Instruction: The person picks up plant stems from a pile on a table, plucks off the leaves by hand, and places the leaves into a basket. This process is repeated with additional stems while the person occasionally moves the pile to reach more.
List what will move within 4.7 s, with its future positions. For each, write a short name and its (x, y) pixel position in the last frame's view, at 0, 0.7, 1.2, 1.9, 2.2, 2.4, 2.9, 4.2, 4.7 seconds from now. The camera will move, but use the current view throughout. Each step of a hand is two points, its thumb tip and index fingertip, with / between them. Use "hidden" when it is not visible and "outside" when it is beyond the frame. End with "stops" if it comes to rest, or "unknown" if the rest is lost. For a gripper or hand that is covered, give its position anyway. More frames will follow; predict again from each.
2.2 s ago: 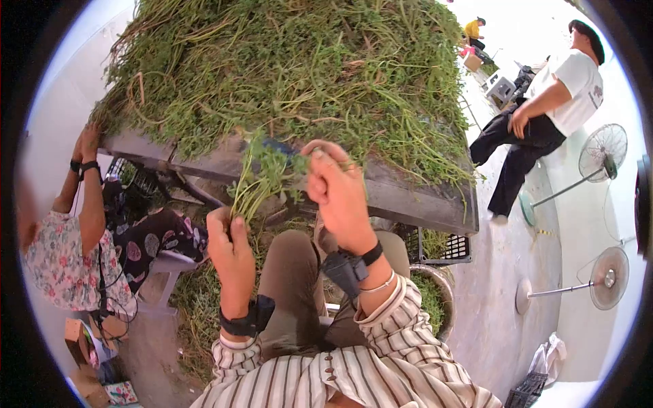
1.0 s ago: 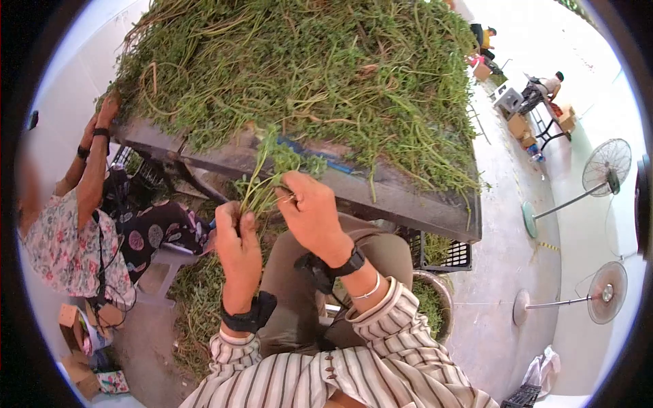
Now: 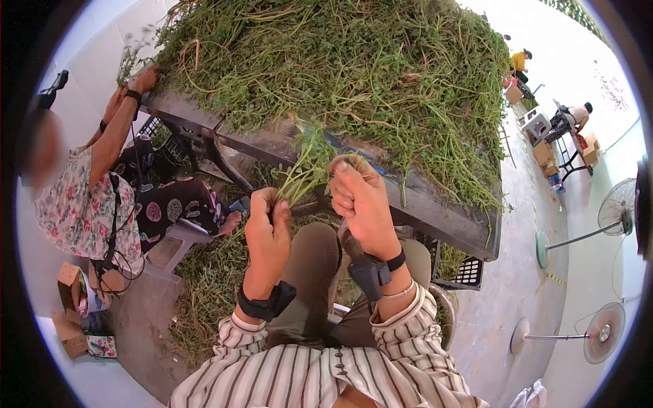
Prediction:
bunch of green plant stems: (296, 181) (298, 185) (311, 186) (284, 175) (293, 179) (296, 179) (285, 185) (281, 189) (267, 184)
left hand: (279, 201)/(277, 196) (283, 202)/(281, 192) (289, 204)/(289, 191) (259, 195)/(264, 185) (270, 199)/(276, 192) (277, 201)/(281, 194) (285, 202)/(281, 194) (285, 204)/(284, 200) (271, 201)/(275, 201)
right hand: (344, 165)/(340, 169) (314, 193)/(312, 175) (323, 189)/(325, 180) (298, 192)/(298, 201) (303, 187)/(301, 182) (299, 196)/(293, 189) (296, 203)/(301, 202) (296, 205)/(294, 190) (347, 165)/(341, 173)

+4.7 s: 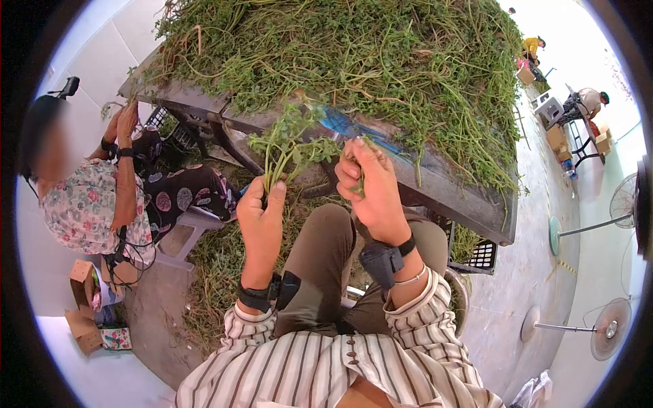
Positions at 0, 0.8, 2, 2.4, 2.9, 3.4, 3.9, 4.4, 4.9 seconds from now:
bunch of green plant stems: (276, 165) (294, 167) (257, 175) (247, 175) (279, 179) (276, 179) (260, 181) (267, 184) (289, 189)
handful of green leaves: (360, 182) hidden (312, 170) (370, 159) (312, 189) (304, 187) (340, 167) (329, 185) (316, 192)
left hand: (280, 183)/(284, 183) (296, 184)/(298, 181) (263, 190)/(265, 184) (251, 190)/(254, 188) (280, 194)/(279, 195) (277, 194)/(278, 195) (262, 196)/(264, 195) (265, 202)/(266, 201) (282, 206)/(279, 197)
right hand: (359, 143)/(353, 151) (318, 175)/(319, 167) (315, 179)/(315, 166) (378, 141)/(369, 137) (306, 185)/(297, 169) (307, 189)/(306, 173) (342, 156)/(337, 147) (330, 160)/(324, 158) (312, 181)/(306, 160)

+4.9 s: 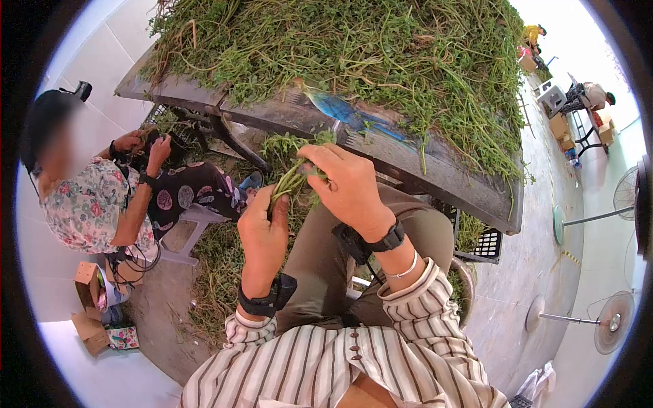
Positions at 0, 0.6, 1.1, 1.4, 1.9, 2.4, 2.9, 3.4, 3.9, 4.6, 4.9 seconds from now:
bunch of green plant stems: (290, 180) (301, 180) (278, 179) (278, 176) (281, 178) (272, 185) (277, 184) (267, 187) (273, 193) (244, 191) (258, 186)
handful of green leaves: (318, 182) (328, 171) (367, 142) (334, 170) (319, 179) (336, 165) (322, 177) (351, 151) (320, 190) (421, 186) (509, 272)
left hand: (284, 197)/(280, 188) (294, 194)/(291, 183) (267, 195)/(267, 187) (269, 193)/(269, 186) (271, 195)/(272, 188) (264, 199)/(264, 192) (267, 202)/(267, 192) (258, 204)/(261, 199) (264, 208)/(272, 201) (241, 197)/(244, 186) (260, 199)/(264, 190)
right hand: (313, 170)/(307, 149) (327, 159)/(323, 147) (380, 125)/(369, 117) (333, 142)/(327, 141) (319, 166)/(312, 152) (339, 138)/(332, 140) (320, 162)/(312, 148) (361, 133)/(353, 132) (313, 171)/(302, 162) (429, 182)/(430, 165) (522, 268)/(518, 260)

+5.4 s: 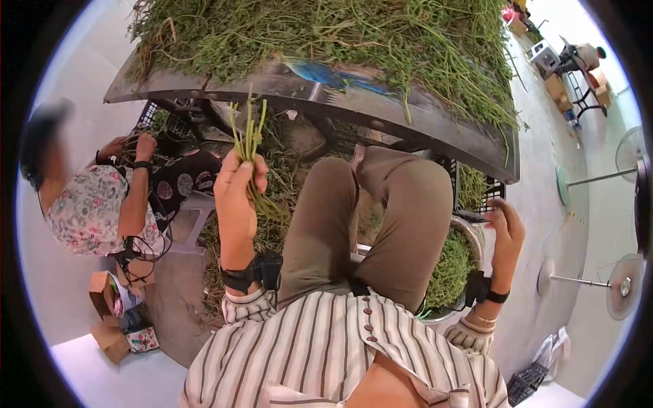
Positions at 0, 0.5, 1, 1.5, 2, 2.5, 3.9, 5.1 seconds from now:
bunch of green plant stems: (248, 148) (231, 150) (238, 142) (231, 146) (194, 143) (227, 123) (228, 149) (220, 117)
left hand: (246, 162)/(256, 146) (230, 166)/(237, 158) (236, 154)/(243, 152) (229, 157)/(236, 153) (189, 140)/(194, 125) (236, 142)/(238, 128) (212, 147)/(221, 147) (232, 114)/(252, 109)
right hand: (497, 227)/(495, 220) (247, 155)/(249, 155) (286, 92)/(283, 101) (302, 83)/(298, 92) (258, 189)/(253, 174) (259, 160)/(269, 159) (292, 96)/(289, 107) (268, 137)/(268, 137)

